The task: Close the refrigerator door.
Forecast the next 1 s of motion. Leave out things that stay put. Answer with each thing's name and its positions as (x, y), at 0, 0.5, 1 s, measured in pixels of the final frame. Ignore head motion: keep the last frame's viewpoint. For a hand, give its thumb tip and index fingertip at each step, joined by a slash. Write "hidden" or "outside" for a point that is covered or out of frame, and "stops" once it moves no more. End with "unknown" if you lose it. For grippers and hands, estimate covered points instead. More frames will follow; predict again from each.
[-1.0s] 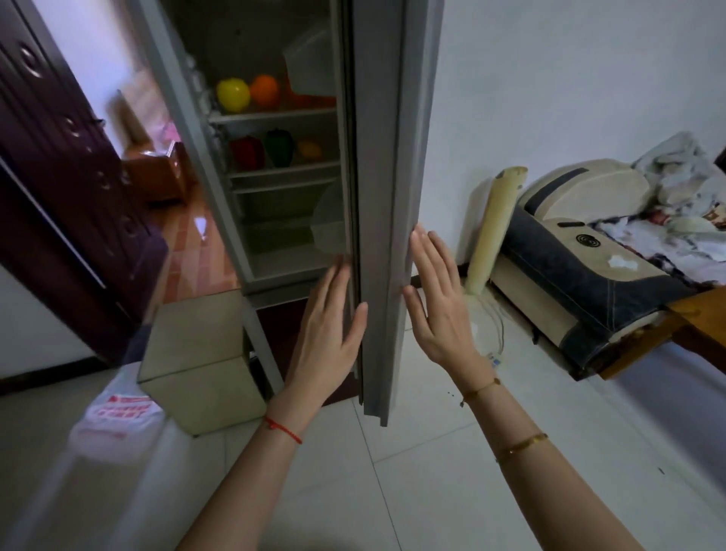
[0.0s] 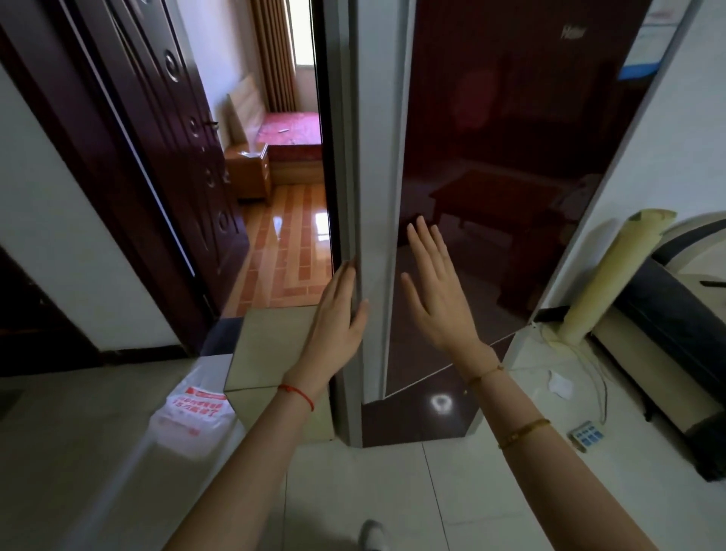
dark red upper refrigerator door: (499, 182) (460, 147) (447, 146)
left hand: (367, 298)/(353, 260) (338, 247)/(326, 215) (332, 236)/(324, 204)
right hand: (405, 271)/(415, 225) (373, 227)/(376, 190) (367, 218)/(371, 181)

